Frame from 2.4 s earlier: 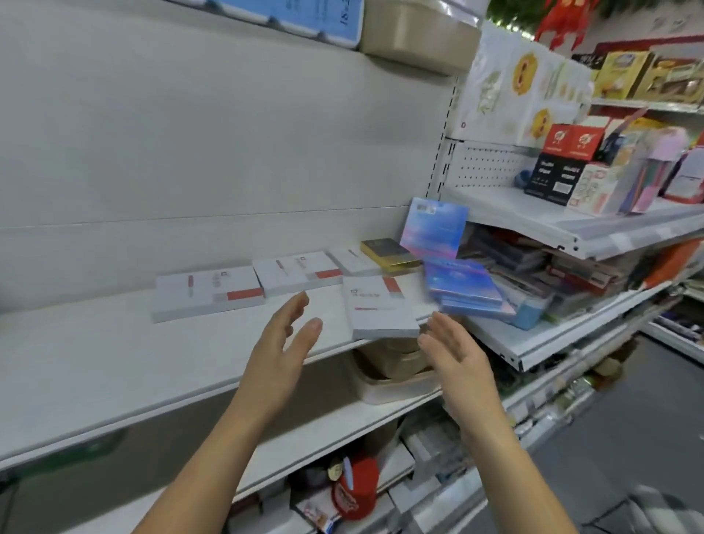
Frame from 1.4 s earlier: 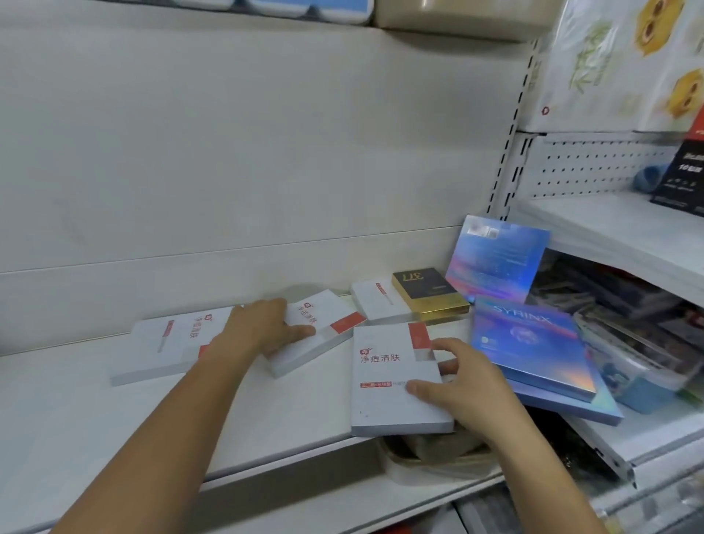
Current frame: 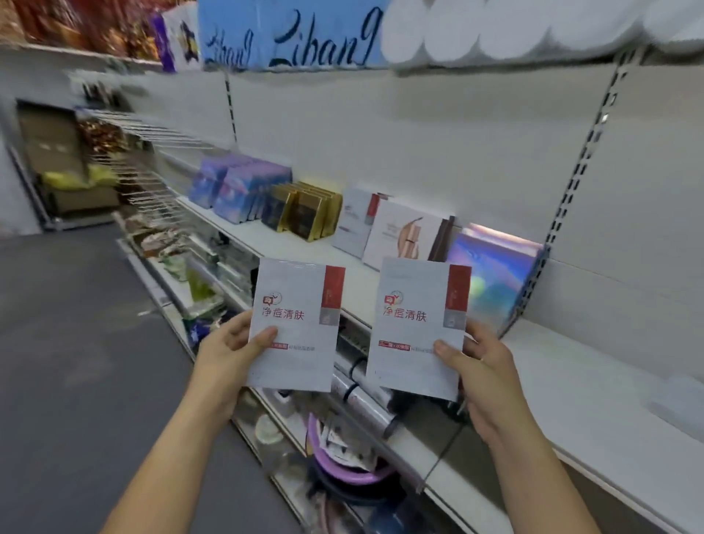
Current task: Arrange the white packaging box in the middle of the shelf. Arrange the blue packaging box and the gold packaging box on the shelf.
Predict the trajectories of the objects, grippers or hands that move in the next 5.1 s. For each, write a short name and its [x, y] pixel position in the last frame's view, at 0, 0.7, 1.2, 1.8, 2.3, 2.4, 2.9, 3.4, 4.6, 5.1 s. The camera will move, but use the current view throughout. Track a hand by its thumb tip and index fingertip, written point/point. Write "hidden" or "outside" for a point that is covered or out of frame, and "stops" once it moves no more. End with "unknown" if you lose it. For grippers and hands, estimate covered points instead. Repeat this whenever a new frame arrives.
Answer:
white box with red corner: [418, 328] [333, 245] [346, 229] [351, 230] [350, 226] [354, 205] stops
white box with red corner: [295, 325] [255, 234] [293, 211] [297, 209] [297, 215] [300, 217] [327, 227] [336, 229] stops
left hand: [276, 330]/[272, 310] [247, 228]/[242, 227] [284, 207]/[289, 206] [287, 209]/[291, 201] [287, 213]/[293, 206] [290, 214]/[296, 208] [322, 224]/[322, 212] [329, 225]/[330, 214] [280, 258]/[305, 240] [382, 422]/[445, 393]
right hand: [435, 346]/[441, 316] [338, 248]/[344, 234] [345, 234]/[351, 222] [346, 230]/[360, 223] [344, 228]/[360, 215] [342, 221]/[350, 214] [338, 231]/[346, 224] [345, 231]/[353, 225] [295, 274]/[335, 260] [432, 530]/outside

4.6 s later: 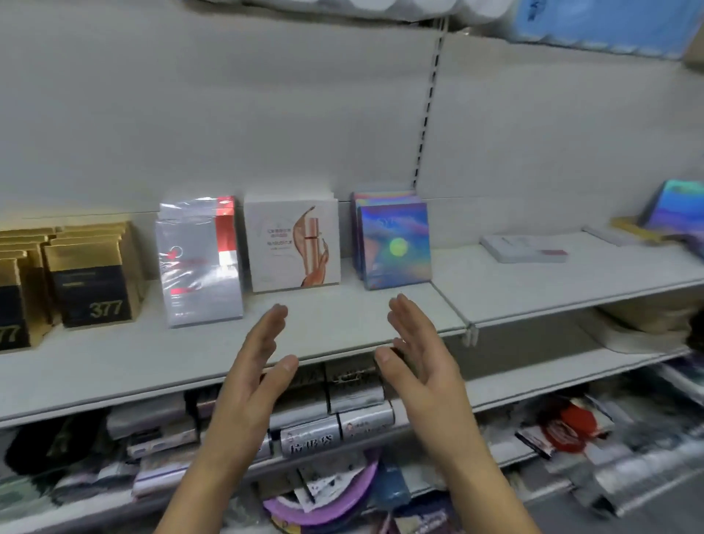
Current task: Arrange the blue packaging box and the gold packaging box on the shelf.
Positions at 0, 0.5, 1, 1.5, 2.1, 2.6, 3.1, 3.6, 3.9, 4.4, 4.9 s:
white box with red corner: [523, 249] [523, 249] [523, 249] [523, 249] [523, 256] [524, 271] [539, 260] [532, 256] [527, 246] [508, 268] [404, 365]
white box with red corner: [608, 235] [608, 235] [608, 235] [608, 235] [601, 241] [603, 260] [600, 264] [604, 265] [601, 236] [567, 241] [472, 279]
left hand: [295, 356]/[287, 306] [632, 378]/[588, 325] outside [618, 238]/[594, 224] [566, 247]/[548, 249] [568, 254]/[523, 240] [574, 239]/[547, 246] [554, 236]/[538, 241] [547, 230]/[535, 230] [539, 260]/[526, 255] [434, 365]/[421, 355]
right hand: [379, 351]/[397, 298] outside outside [674, 241]/[670, 223] [627, 241]/[616, 226] [633, 242]/[634, 224] [625, 247]/[616, 237] [612, 258]/[609, 233] [623, 232]/[622, 210] [585, 238]/[580, 228] [487, 278]/[478, 261]

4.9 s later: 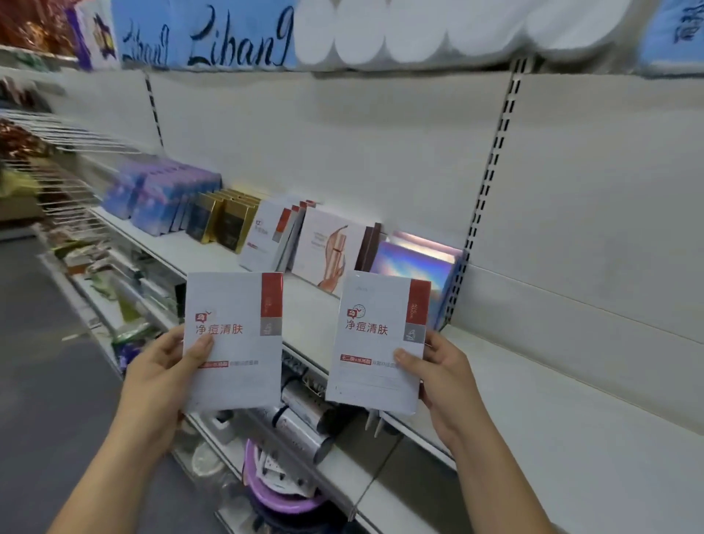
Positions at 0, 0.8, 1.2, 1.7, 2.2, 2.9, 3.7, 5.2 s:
white box with red corner: [233, 340] [191, 236] [209, 213] [215, 224] [235, 245] [244, 245] stops
white box with red corner: [378, 342] [257, 247] [249, 231] [237, 229] [249, 201] [249, 201] [249, 201] hidden
left hand: [210, 335]/[211, 322] [173, 226]/[177, 220] [194, 204]/[201, 200] [202, 214]/[209, 210] [225, 233]/[231, 229] [234, 235]/[233, 220] [203, 211]/[216, 200] outside
right hand: [395, 353]/[399, 329] [269, 257]/[275, 244] [262, 246]/[277, 234] [252, 242]/[264, 235] [249, 240]/[265, 239] [250, 250]/[260, 237] [232, 235]/[255, 221] unknown

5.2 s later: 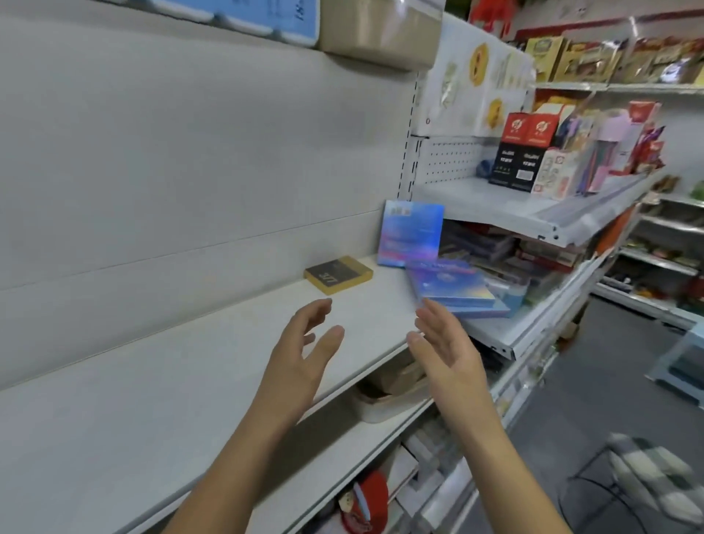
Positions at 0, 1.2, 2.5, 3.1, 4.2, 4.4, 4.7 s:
blue holographic SYRINX box: [451, 280] [437, 266] [265, 434] hidden hidden hidden hidden
blue holographic SYRINX box: [468, 307] [473, 288] [346, 307] outside outside outside outside
left hand: [335, 326]/[332, 298] [422, 268]/[408, 268] [190, 489]/[131, 506] unknown
right hand: [411, 330]/[424, 295] [475, 288]/[484, 287] [337, 308]/[329, 292] outside outside outside outside

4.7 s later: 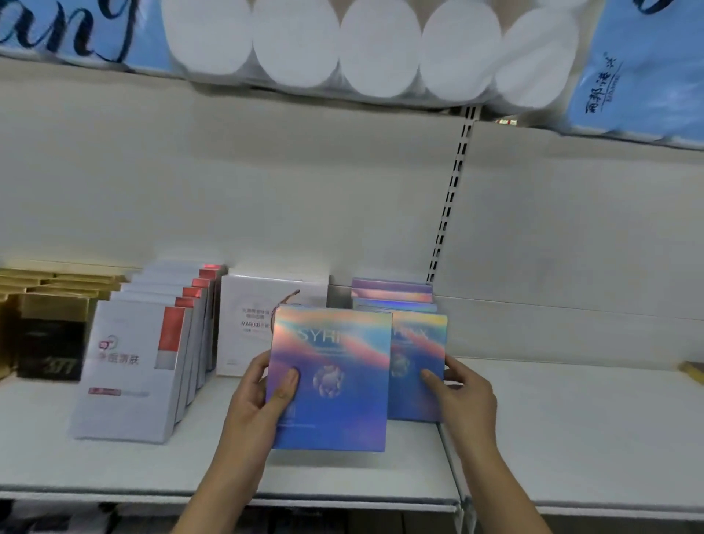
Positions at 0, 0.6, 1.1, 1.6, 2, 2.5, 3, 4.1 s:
blue holographic SYRINX box: [328, 380] [395, 382] [393, 377] stops
blue holographic SYRINX box: [411, 367] [395, 324] stops
gold and black 377 box: [694, 371] [694, 371] [694, 371] [694, 371] [694, 371] [694, 371] [694, 371] outside
left hand: [295, 372]/[294, 354] [366, 374]/[364, 360] [363, 365]/[358, 353] [366, 368]/[354, 356] [376, 376]/[361, 347] [413, 380]/[399, 337] outside outside
right hand: [426, 366]/[433, 357] [476, 374]/[475, 362] [452, 371]/[459, 352] [449, 367]/[458, 348] [458, 378]/[462, 358] [560, 400]/[570, 367] outside outside

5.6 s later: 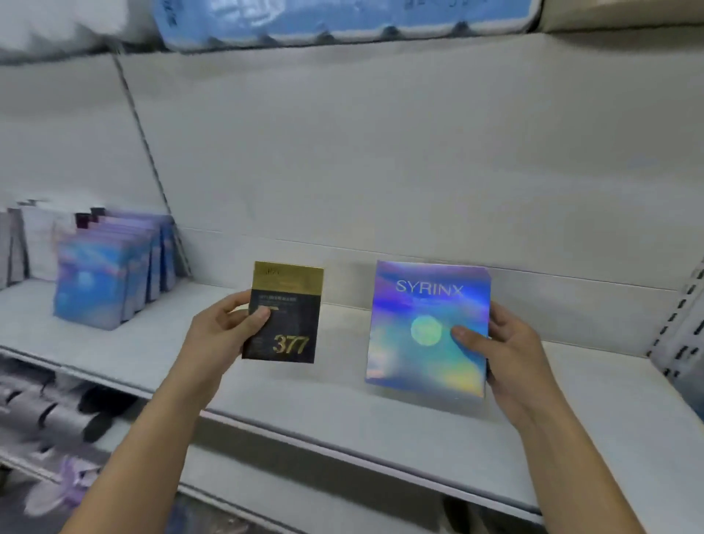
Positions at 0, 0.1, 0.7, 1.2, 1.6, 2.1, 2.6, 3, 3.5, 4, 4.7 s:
blue holographic SYRINX box: [428, 329] [388, 333] [96, 341] [23, 293] outside outside outside outside outside outside [45, 308]
gold and black 377 box: [283, 312] [233, 318] outside outside outside outside outside outside stops
left hand: [267, 309]/[268, 293] [212, 319]/[212, 301] outside outside outside outside outside outside outside outside outside
right hand: [453, 334]/[458, 300] [404, 333]/[409, 300] outside/[87, 314] outside/[8, 260] outside outside outside outside outside outside outside

